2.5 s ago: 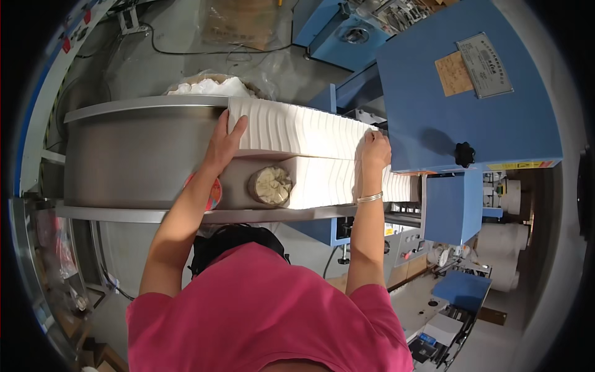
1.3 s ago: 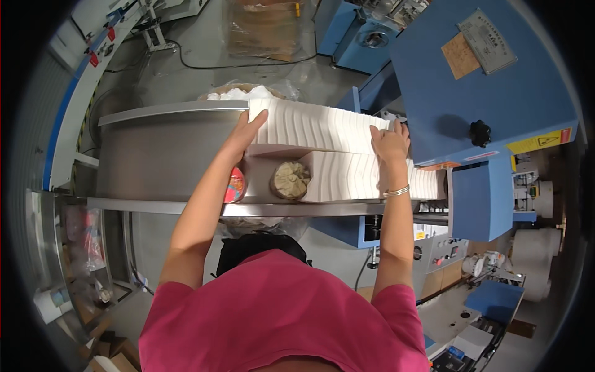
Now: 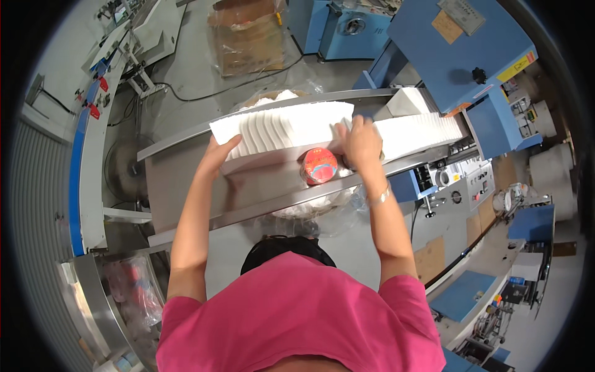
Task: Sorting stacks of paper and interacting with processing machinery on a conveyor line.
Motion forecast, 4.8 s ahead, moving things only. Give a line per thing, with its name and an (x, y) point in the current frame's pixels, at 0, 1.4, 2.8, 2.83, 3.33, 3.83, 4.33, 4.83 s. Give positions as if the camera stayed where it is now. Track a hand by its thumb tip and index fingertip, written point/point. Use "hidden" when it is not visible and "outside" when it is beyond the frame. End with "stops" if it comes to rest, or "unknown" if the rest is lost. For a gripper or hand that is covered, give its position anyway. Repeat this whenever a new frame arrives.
long stack of white napkins: (282, 133) (271, 134) (228, 159) (226, 160) (102, 253) (102, 322) (107, 329) (99, 314)
left hand: (239, 135)/(226, 129) (227, 133)/(217, 132) (202, 176)/(198, 184) (196, 177)/(192, 182) (103, 285)/(98, 277) (105, 340)/(111, 338) (124, 370)/(128, 369) (123, 363)/(128, 366)
right hand: (336, 128)/(357, 126) (337, 118)/(338, 120) (268, 163)/(269, 147) (266, 162)/(267, 144) (113, 218)/(108, 201) (92, 302)/(91, 298) (89, 303)/(89, 297) (83, 286)/(85, 282)

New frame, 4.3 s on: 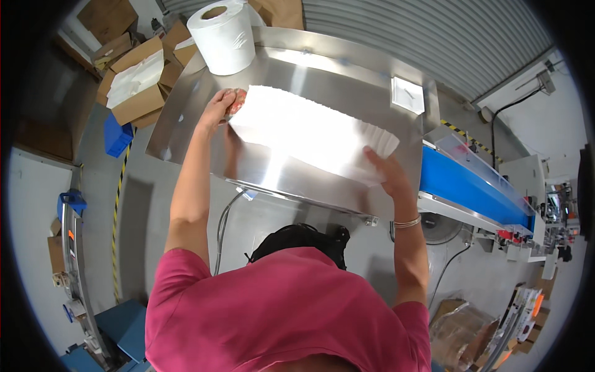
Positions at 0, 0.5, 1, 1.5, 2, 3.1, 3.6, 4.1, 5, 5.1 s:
long stack of white napkins: (311, 133) (346, 164) (357, 168) (361, 164) (368, 159) (360, 157) (356, 155) (349, 158) (338, 153) (343, 149)
can with a red patterned lid: (235, 101) (262, 129) stops
small white napkin bundle: hidden hidden hidden hidden (505, 191) (533, 209) (533, 209) (533, 209) hidden hidden
small white napkin bundle: hidden hidden hidden hidden hidden (452, 176) (535, 211) stops
small white napkin bundle: hidden hidden hidden hidden hidden hidden (484, 188) (523, 204) stops
left hand: (232, 91)/(232, 93) (244, 124)/(236, 123) (368, 207)/(366, 205) (409, 198)/(412, 176) (405, 199)/(411, 186) (389, 189)/(395, 173) (392, 189)/(397, 176) (384, 185)/(391, 172) (374, 184)/(382, 173) (376, 183)/(384, 171)
right hand: (368, 150)/(372, 140) (399, 184)/(396, 165) (425, 180)/(407, 179) (413, 186)/(407, 170) (412, 188)/(413, 171) (444, 167)/(445, 171) (403, 183)/(401, 166) (443, 172)/(455, 162) (416, 177)/(421, 155) (390, 180)/(390, 159)

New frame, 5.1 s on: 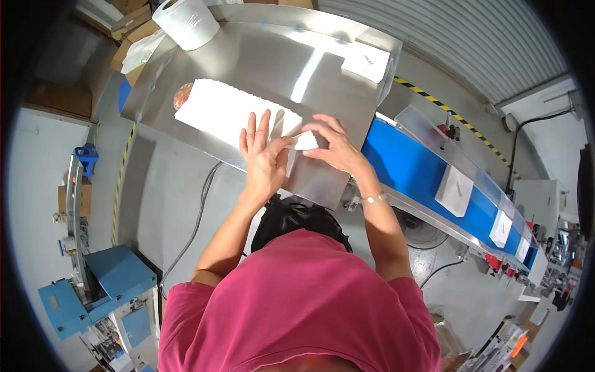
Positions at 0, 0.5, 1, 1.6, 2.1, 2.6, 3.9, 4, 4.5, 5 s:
long stack of white napkins: (236, 113) (235, 114) (231, 112) (227, 110) (227, 111) (225, 107) (220, 106) (218, 106) (218, 107) (213, 105)
small white napkin bundle: (305, 141) (409, 158) (486, 207) (486, 207) (486, 207) (486, 207) hidden hidden hidden hidden
small white napkin bundle: hidden hidden (306, 145) (436, 175) (436, 175) (436, 175) hidden hidden hidden hidden
small white napkin bundle: hidden hidden hidden (239, 108) (383, 146) (501, 218) (501, 218) (501, 218) (501, 218) hidden
small white napkin bundle: hidden hidden hidden hidden hidden (269, 125) (476, 206) stops
small white napkin bundle: hidden hidden hidden hidden hidden hidden (367, 132) (396, 130) stops
small white napkin bundle: hidden hidden hidden hidden hidden hidden hidden (185, 88) (303, 118) (418, 143)
left hand: (281, 152)/(289, 138) (275, 144)/(278, 129) (276, 146)/(271, 124) (271, 144)/(277, 132) (259, 142)/(261, 126) (265, 140)/(264, 123) (248, 133)/(251, 120) (248, 134)/(252, 122) (242, 129)/(239, 111) (244, 130)/(248, 119)
right hand: (313, 152)/(314, 128) (421, 157)/(437, 159) (317, 142)/(322, 128) (338, 145)/(348, 120) (398, 150)/(409, 152) (298, 140)/(301, 122) (405, 145)/(422, 146) (371, 141)/(389, 126) (356, 135)/(360, 130) (298, 133)/(302, 109)

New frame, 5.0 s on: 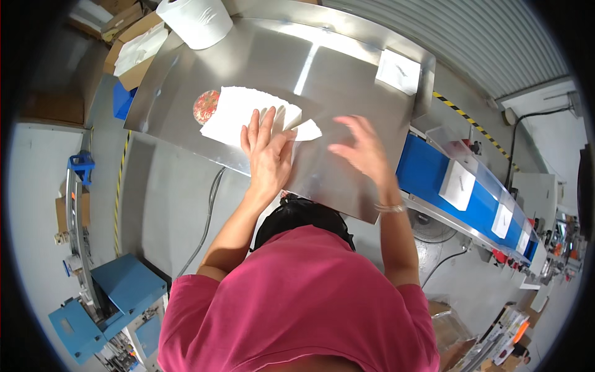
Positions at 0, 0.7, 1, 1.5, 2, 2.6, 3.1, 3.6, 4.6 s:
long stack of white napkins: (249, 115) (247, 111) (251, 111) (249, 111) (250, 109) (249, 112) (244, 107) (239, 103) (247, 106)
small white napkin bundle: (307, 131) (508, 227) (508, 227) (508, 227) (508, 227) (508, 227) hidden hidden hidden
small white napkin bundle: hidden (262, 103) (295, 118) (429, 167) (494, 215) (494, 215) (494, 215) (494, 215) hidden
small white napkin bundle: hidden hidden hidden hidden (303, 135) (449, 178) stops
small white napkin bundle: hidden hidden hidden hidden hidden hidden (301, 126) (490, 213) (490, 213)
small white napkin bundle: hidden hidden hidden hidden hidden hidden hidden (252, 103) (329, 125)
left hand: (287, 144)/(292, 133) (277, 141)/(282, 128) (283, 145)/(285, 127) (270, 137)/(273, 121) (272, 135)/(267, 113) (258, 129)/(263, 116) (255, 126)/(253, 107) (254, 128)/(257, 115) (238, 125)/(238, 106)
right hand: (341, 147)/(346, 122) (416, 152)/(435, 144) (307, 142)/(309, 114) (434, 159)/(455, 159) (313, 131)/(317, 117) (396, 140)/(413, 127) (348, 126)/(346, 121) (394, 143)/(409, 131) (344, 141)/(350, 125)

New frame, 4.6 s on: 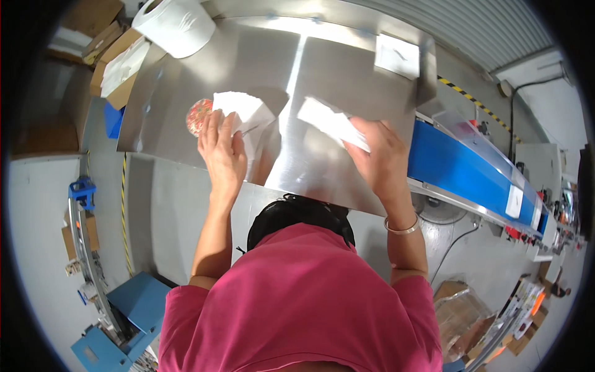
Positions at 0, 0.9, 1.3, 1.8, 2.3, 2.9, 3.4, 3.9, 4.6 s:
long stack of white napkins: (242, 114) (232, 110) (232, 109) (241, 119) (360, 160) (348, 147) (349, 151) (404, 182) (446, 163)
small white napkin bundle: (333, 124) (551, 246) (551, 246) (551, 246) (551, 246) (551, 246) hidden hidden hidden
small white napkin bundle: hidden (250, 123) (250, 125) (342, 138) (444, 157) (500, 191) stops
small white napkin bundle: hidden hidden hidden hidden hidden (386, 174) (419, 159) (498, 188) (498, 188)
left hand: (235, 136)/(232, 116) (240, 141)/(246, 126) (242, 141)/(243, 127) (232, 132)/(214, 104) (336, 175)/(346, 150) (339, 176)/(353, 160) (341, 168)/(341, 147) (372, 186)/(375, 166) (389, 177)/(393, 153)
right hand: (351, 139)/(357, 122) (274, 134)/(265, 105) (268, 134)/(261, 111) (342, 132)/(343, 118) (448, 150)/(449, 150) (383, 176)/(388, 147) (426, 150)/(425, 148) (458, 180)/(473, 151) (463, 165)/(461, 162)

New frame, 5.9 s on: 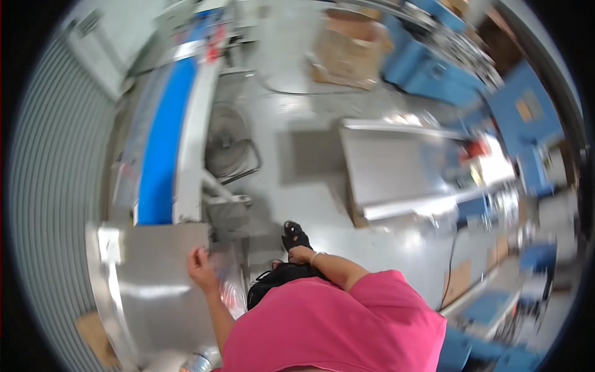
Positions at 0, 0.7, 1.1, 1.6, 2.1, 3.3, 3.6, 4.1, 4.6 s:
left hand: (201, 249)/(201, 245) (328, 232)/(323, 219) (382, 260)/(379, 261) (435, 255)/(426, 262) (457, 268)/(449, 273) (483, 262)/(477, 262) (513, 230)/(511, 229) (529, 157)/(528, 154) (510, 156)/(509, 151)
right hand: (290, 261)/(292, 259) (374, 294)/(371, 293) (405, 297)/(403, 298) (440, 288)/(438, 289) (451, 292)/(451, 291) (476, 276)/(477, 273) (505, 244)/(503, 244) (518, 204)/(517, 203) (513, 204)/(513, 203)

